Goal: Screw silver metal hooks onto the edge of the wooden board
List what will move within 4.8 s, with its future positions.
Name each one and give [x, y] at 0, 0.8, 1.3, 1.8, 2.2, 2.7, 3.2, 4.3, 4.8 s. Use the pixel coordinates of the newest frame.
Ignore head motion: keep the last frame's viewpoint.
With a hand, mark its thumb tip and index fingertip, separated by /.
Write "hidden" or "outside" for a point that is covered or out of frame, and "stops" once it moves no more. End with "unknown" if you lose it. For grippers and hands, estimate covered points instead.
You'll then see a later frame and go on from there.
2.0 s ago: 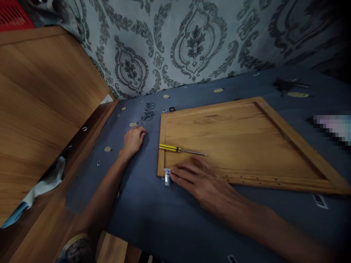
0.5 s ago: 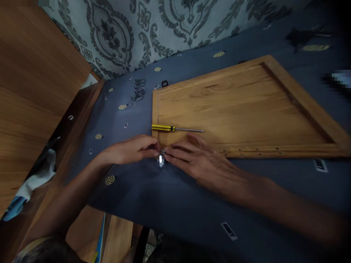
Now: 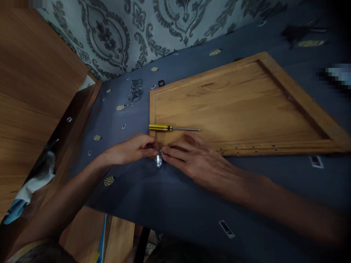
yellow and black screwdriver: [170, 129] [170, 129] [170, 129] [170, 129] [170, 129] [170, 129] [170, 129] [168, 128] [187, 109]
left hand: [160, 152]/[155, 155] [161, 154]/[154, 154] [159, 150]/[153, 154] [164, 169]/[161, 149] [164, 169]/[160, 150] [165, 169]/[158, 154] [165, 170]/[161, 152] stops
right hand: [172, 162]/[162, 159] [172, 162]/[161, 161] [173, 161]/[161, 160] [178, 160]/[162, 160] [180, 160]/[162, 160] [161, 150]/[150, 153] [164, 153]/[152, 159] [169, 130]/[166, 127] [173, 116]/[182, 118]

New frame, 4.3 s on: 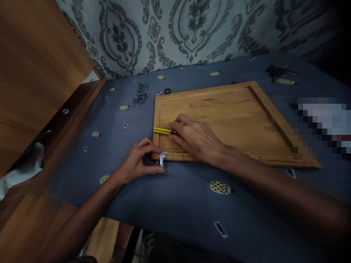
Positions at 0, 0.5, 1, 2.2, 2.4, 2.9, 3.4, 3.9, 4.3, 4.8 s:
yellow and black screwdriver: [171, 132] [200, 117] [187, 138] [172, 140] [171, 139] [159, 138] [160, 136] [159, 135] [159, 134] [162, 131]
right hand: [172, 134]/[169, 131] [188, 120]/[194, 124] [177, 143]/[181, 142] [163, 147]/[171, 147] [156, 148]/[166, 145] [152, 145]/[159, 144] [152, 144]/[157, 144] [153, 144]/[155, 138] [154, 144]/[156, 136] [156, 140]/[162, 137]

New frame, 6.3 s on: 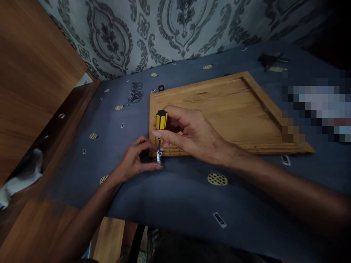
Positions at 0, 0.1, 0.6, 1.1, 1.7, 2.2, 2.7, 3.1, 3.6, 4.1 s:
yellow and black screwdriver: [161, 128] [160, 129] [159, 130] [159, 130] [160, 129] [159, 131] [159, 132] [158, 134] [159, 133] [169, 113]
right hand: [150, 134]/[164, 134] [151, 133]/[162, 135] [150, 134]/[157, 134] [151, 134]/[161, 137] [148, 138]/[160, 136] [150, 136]/[157, 137] [151, 141]/[154, 140] [148, 140]/[161, 138] [150, 140]/[163, 138] [150, 121]/[176, 118]

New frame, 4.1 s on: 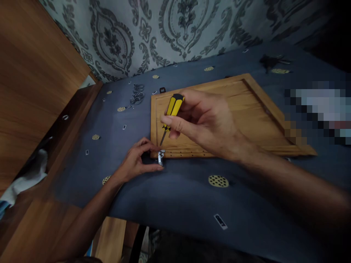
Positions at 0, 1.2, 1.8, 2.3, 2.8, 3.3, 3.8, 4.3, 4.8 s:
yellow and black screwdriver: [170, 117] [160, 131] [159, 134] [167, 121] [164, 127] [159, 135] [161, 133] [156, 137] [155, 136]
right hand: [151, 124]/[177, 121] [156, 137]/[168, 138] [155, 141]/[160, 142] [152, 129]/[168, 128] [150, 134]/[170, 133] [153, 139]/[167, 141] [156, 137]/[171, 139] [154, 142]/[163, 145] [148, 140]/[165, 141]

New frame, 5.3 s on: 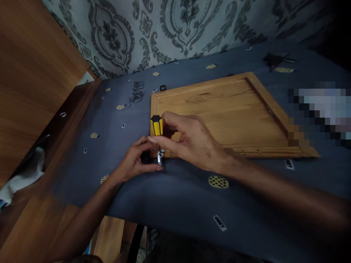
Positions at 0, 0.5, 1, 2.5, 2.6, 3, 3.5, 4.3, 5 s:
right hand: [149, 137]/[162, 138] [147, 137]/[163, 139] [147, 139]/[161, 139] [155, 135]/[156, 139] [154, 136]/[156, 140] [151, 140]/[155, 143] [158, 147]/[162, 148] [152, 137]/[161, 138] [154, 137]/[160, 139]

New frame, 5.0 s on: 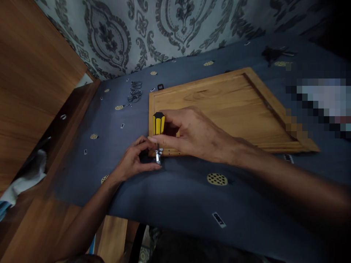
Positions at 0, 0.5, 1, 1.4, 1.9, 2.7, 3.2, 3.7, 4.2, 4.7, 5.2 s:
yellow and black screwdriver: [159, 129] [157, 133] [158, 133] [156, 136] [155, 135] [159, 127] [159, 128] [156, 130] [155, 131] [158, 120] [158, 126]
right hand: [151, 136]/[156, 138] [150, 141]/[155, 142] [152, 140]/[156, 144] [146, 144]/[161, 143] [145, 143]/[165, 140] [150, 132]/[160, 135] [150, 133]/[159, 135] [153, 136]/[157, 139] [152, 137]/[162, 137] [150, 127]/[165, 126] [154, 130]/[165, 131]

